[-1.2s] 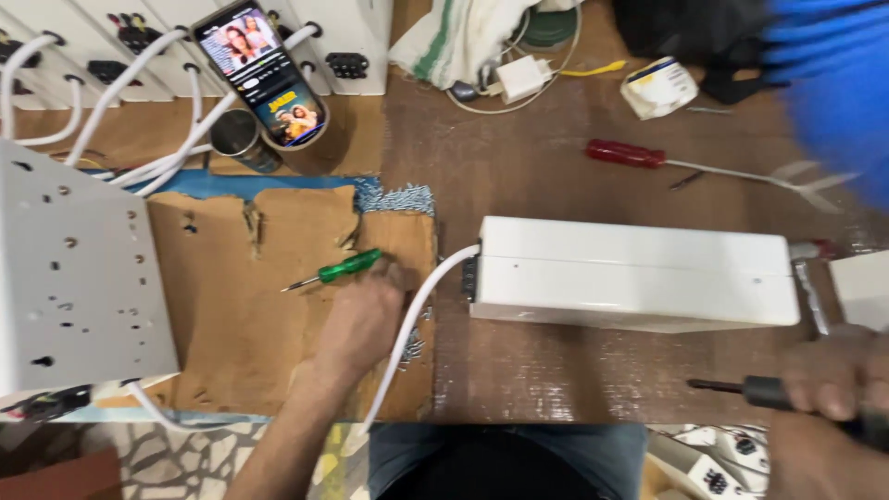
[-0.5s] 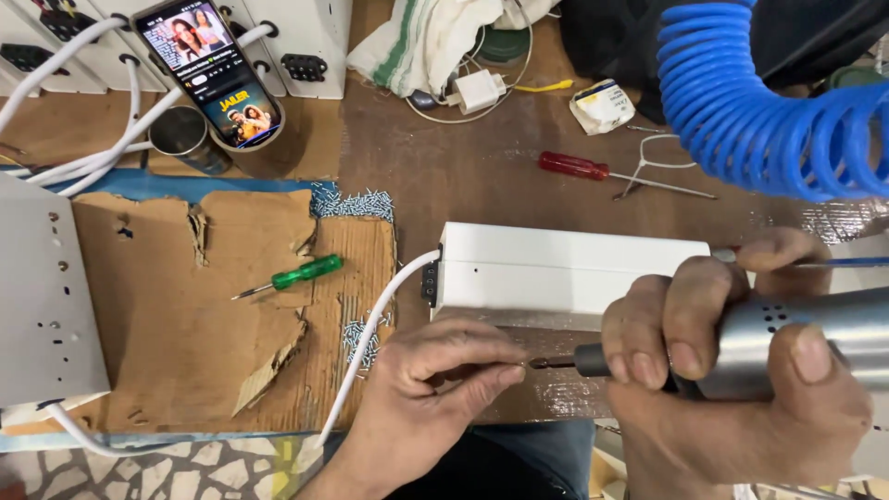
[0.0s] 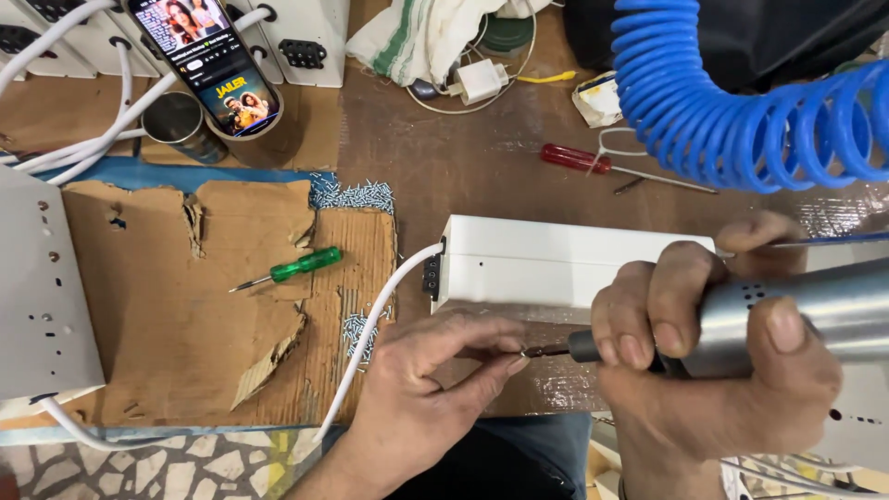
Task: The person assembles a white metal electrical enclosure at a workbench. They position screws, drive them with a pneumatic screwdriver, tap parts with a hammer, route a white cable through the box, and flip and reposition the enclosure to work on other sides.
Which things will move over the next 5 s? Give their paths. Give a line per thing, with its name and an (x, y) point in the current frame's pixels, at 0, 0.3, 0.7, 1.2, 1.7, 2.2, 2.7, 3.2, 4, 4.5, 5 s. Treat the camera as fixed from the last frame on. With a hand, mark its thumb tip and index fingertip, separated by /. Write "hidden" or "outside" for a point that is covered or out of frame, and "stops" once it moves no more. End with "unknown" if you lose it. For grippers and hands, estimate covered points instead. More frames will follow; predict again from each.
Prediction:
silver pneumatic screwdriver with blue hose: (778, 319) (717, 270) (587, 154) (456, 121) (464, 112) (488, 120) (486, 126) (478, 143) (863, 102) (772, 290) (691, 283)
small silver screw: (525, 353) (502, 305) (477, 264) (468, 262) (464, 264) (465, 269) (468, 268) (466, 265) (498, 254) (532, 242) (532, 242)
left hand: (517, 366)/(518, 334) (500, 326)/(491, 250) (479, 277)/(443, 196) (471, 276)/(432, 197) (469, 274)/(423, 198) (473, 281)/(425, 197) (469, 277)/(428, 195) (471, 278)/(429, 198) (460, 269)/(407, 186) (506, 301)/(442, 170) (576, 357)/(468, 157)
right hand: (782, 318)/(723, 263) (675, 264)/(662, 208) (552, 182)/(561, 141) (494, 202)/(516, 144) (468, 206)/(515, 155) (477, 217)/(520, 166) (475, 210)/(527, 154) (464, 220)/(512, 171) (584, 168)/(634, 107) (726, 296)/(783, 285) (662, 286)/(690, 267)

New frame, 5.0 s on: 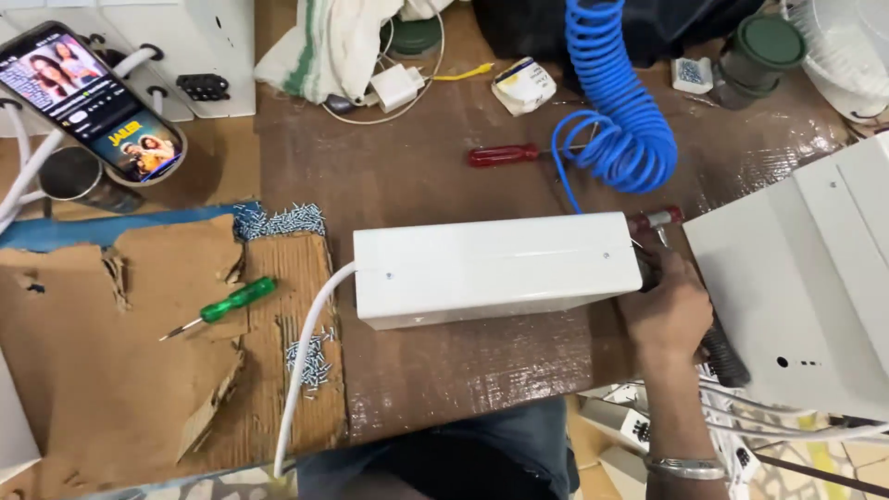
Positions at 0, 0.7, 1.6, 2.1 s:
white metal enclosure with cable: (496, 268) (538, 339) (525, 288) (511, 302)
silver pneumatic screwdriver with blue hose: (645, 267) (641, 248) stops
left hand: (323, 391)/(264, 189) (376, 320)/(394, 335) (455, 338)/(407, 249) (572, 360)/(560, 241)
right hand: (628, 271)/(652, 249) (665, 291)/(609, 286) (722, 288)/(641, 246) (707, 306)/(618, 264)

